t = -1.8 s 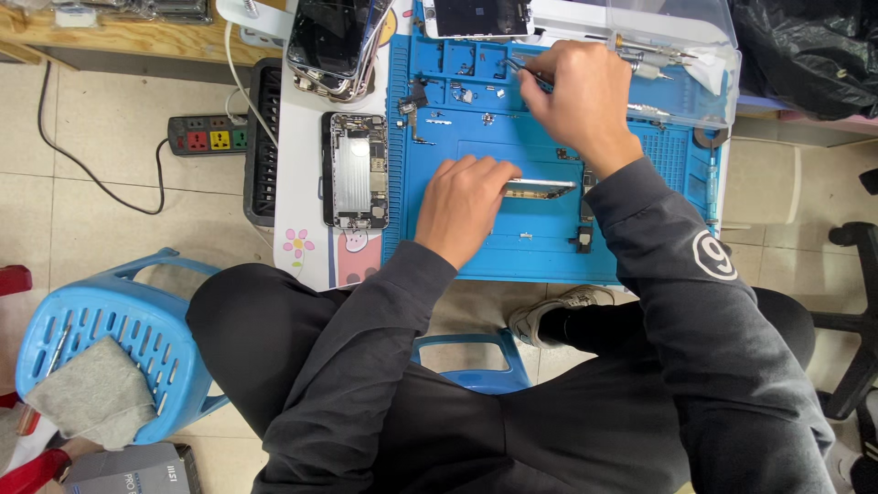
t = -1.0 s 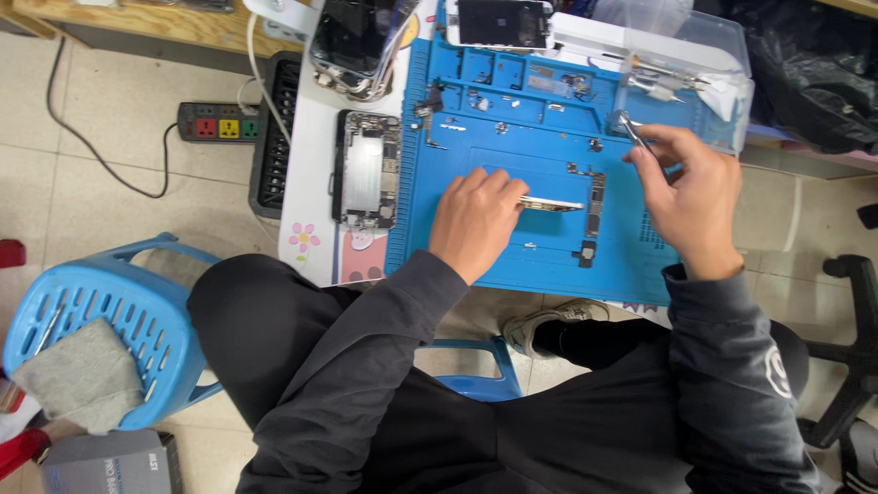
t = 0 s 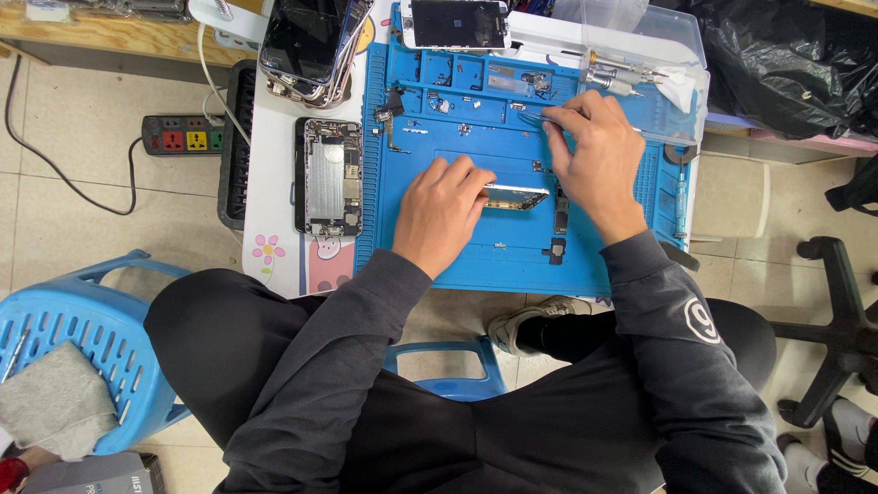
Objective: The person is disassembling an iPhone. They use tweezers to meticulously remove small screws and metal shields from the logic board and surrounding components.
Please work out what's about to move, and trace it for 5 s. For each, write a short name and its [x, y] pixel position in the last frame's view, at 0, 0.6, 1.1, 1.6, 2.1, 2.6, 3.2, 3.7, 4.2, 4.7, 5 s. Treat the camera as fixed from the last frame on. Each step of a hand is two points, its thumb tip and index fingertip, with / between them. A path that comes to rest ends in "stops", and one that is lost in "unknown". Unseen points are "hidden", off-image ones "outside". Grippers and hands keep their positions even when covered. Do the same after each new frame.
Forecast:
curved metal tweezers: [560, 122] [559, 122] [559, 120] [576, 127] [560, 226] [548, 225] [548, 226] [568, 223] [556, 225] stops
left hand: [479, 198]/[489, 184] [480, 196]/[487, 183] [479, 191]/[487, 182] [477, 189]/[497, 160] [483, 192]/[496, 160] [479, 204]/[504, 169] [486, 200]/[493, 212] stops
right hand: [551, 120]/[546, 115] [548, 116]/[544, 111] [548, 113]/[544, 109] [562, 122]/[558, 118] [554, 222]/[545, 223] [541, 221]/[531, 218] [543, 222]/[531, 220] [557, 218]/[553, 216] [547, 220]/[541, 217] stops

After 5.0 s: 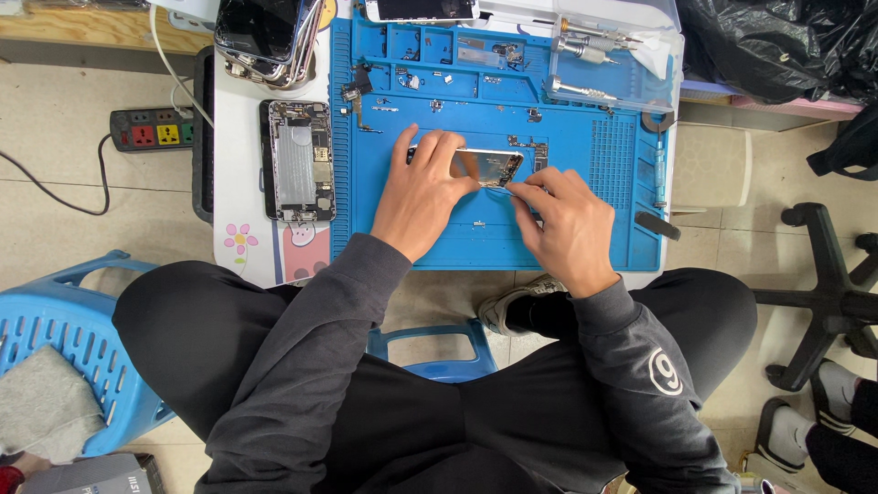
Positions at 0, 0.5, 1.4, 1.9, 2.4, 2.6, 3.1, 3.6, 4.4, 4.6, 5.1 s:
curved metal tweezers: [528, 199] [528, 197] [530, 197] [534, 197] [531, 197] [531, 197] [531, 197] [531, 198] [533, 197] [532, 198] [550, 193]
right hand: [521, 192]/[513, 192] [521, 191]/[514, 193] [521, 192]/[516, 192] [526, 191]/[518, 191] [523, 193]/[517, 193] [522, 192]/[517, 193] [521, 192]/[518, 191] [520, 193]/[516, 191] [520, 194]/[518, 192] [520, 194]/[517, 192] [537, 188]/[530, 184]

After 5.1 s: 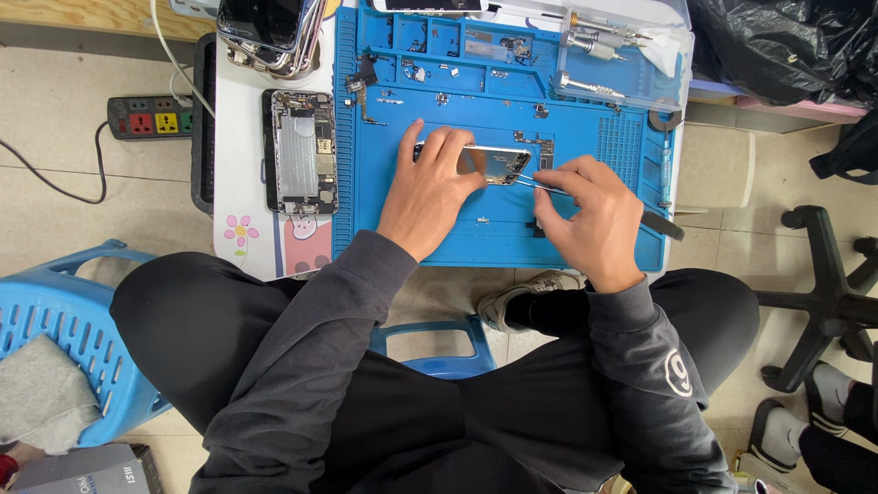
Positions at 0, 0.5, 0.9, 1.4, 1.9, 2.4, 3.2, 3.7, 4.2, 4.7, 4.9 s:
curved metal tweezers: [556, 191] [542, 195] [539, 195] [540, 195] [565, 190] [599, 159] [633, 115] [575, 89] stops
left hand: [468, 180]/[474, 186] [471, 181]/[473, 188] [471, 184]/[474, 189] [471, 183]/[475, 188] [470, 182]/[476, 187] [474, 188]/[482, 189] [466, 169]/[472, 185] [477, 180]/[488, 161] stops
right hand: [543, 185]/[536, 181] [533, 190]/[527, 186] [529, 191]/[523, 188] [528, 191]/[524, 188] [549, 185]/[540, 174] [599, 163]/[581, 161] [612, 106]/[610, 104] [556, 84]/[555, 84] stops

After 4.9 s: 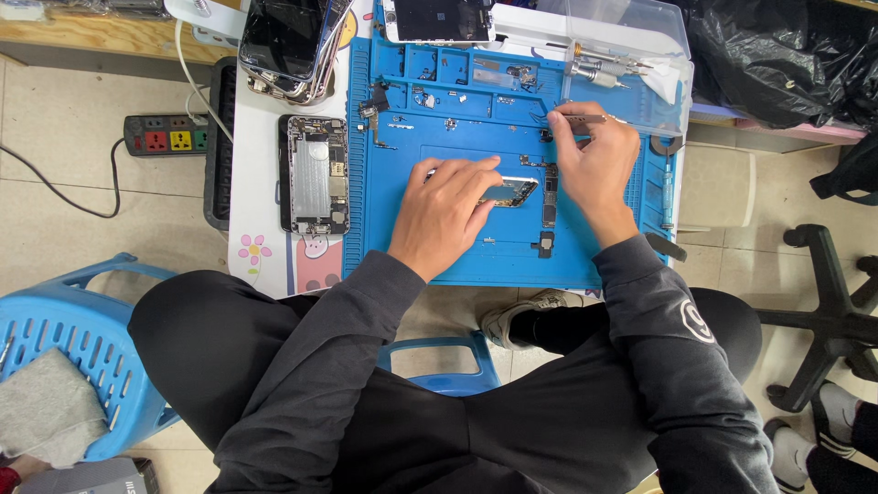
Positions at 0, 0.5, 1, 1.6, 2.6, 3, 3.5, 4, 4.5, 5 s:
curved metal tweezers: [575, 119] [576, 119] [575, 122] [593, 122] [573, 189] [574, 189] [652, 187] [615, 207] [608, 185] [607, 176]
left hand: [491, 198]/[499, 184] [496, 197]/[502, 181] [496, 198]/[501, 184] [496, 192]/[508, 186] [501, 193]/[506, 190] [503, 194]/[507, 193] [503, 195]/[504, 196] [503, 202]/[501, 204] [503, 201]/[504, 200] [502, 196]/[502, 196]
right hand: [558, 111]/[557, 112] [561, 111]/[558, 112] [561, 113]/[557, 114] [570, 114]/[561, 119] [548, 184]/[542, 185] [550, 185]/[545, 187] [659, 190]/[640, 174] [606, 217]/[599, 199] [591, 187]/[589, 172] [670, 188]/[678, 188]

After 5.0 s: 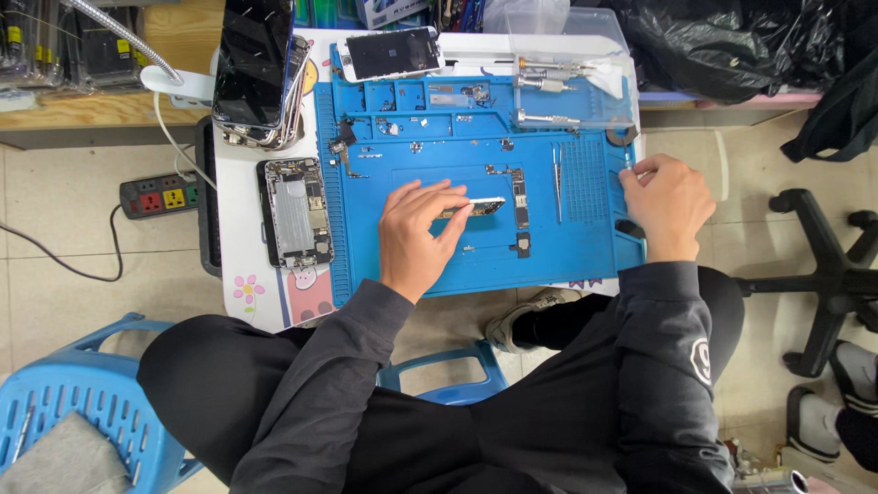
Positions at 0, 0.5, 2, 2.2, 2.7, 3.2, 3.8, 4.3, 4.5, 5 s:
light blue precision screwdriver: [632, 180] [636, 178] [527, 188] [526, 189] [524, 189] [524, 187] [576, 175] [573, 175] [562, 178] [537, 195]
left hand: [468, 207]/[467, 207] [467, 209]/[468, 206] [465, 206]/[469, 205] [466, 206]/[469, 204] [468, 208]/[468, 199] [467, 207]/[468, 202] [455, 211]/[472, 194] [457, 212]/[460, 224] [455, 219]/[463, 224] [455, 222]/[462, 222]
right hand: [631, 177]/[639, 176] [622, 169]/[620, 165] [503, 186]/[503, 192] [502, 186]/[504, 193] [504, 186]/[504, 193] [502, 184]/[502, 191] [580, 165]/[562, 172] [578, 161]/[568, 169] [563, 163]/[563, 168] [539, 179]/[535, 189]

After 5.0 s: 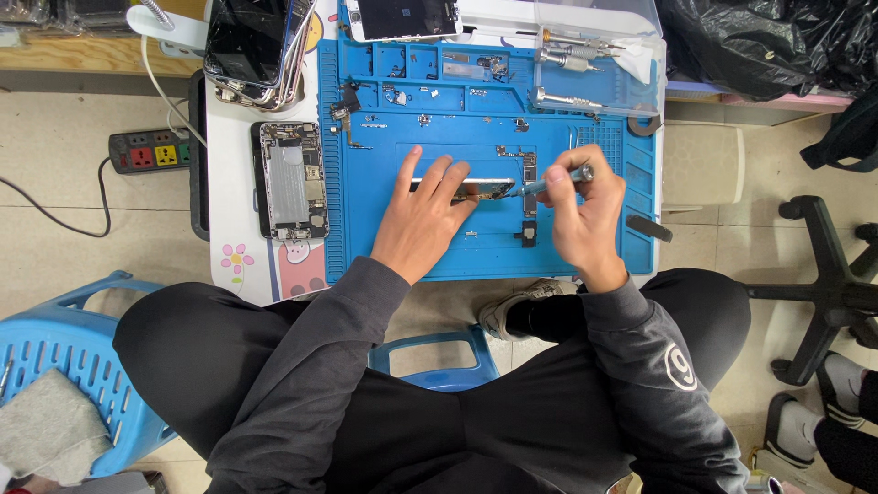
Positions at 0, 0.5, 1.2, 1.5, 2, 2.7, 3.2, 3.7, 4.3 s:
light blue precision screwdriver: [553, 182] [515, 190] [510, 191] [510, 191] [509, 191] [508, 192] [501, 183] stops
right hand: [556, 166]/[551, 177] [504, 177]/[510, 188] [497, 181]/[507, 187] [498, 181]/[506, 187] [496, 183]/[505, 189] [492, 186]/[502, 186] [495, 173]/[489, 170] [485, 166]/[480, 161] [492, 179]/[488, 166]

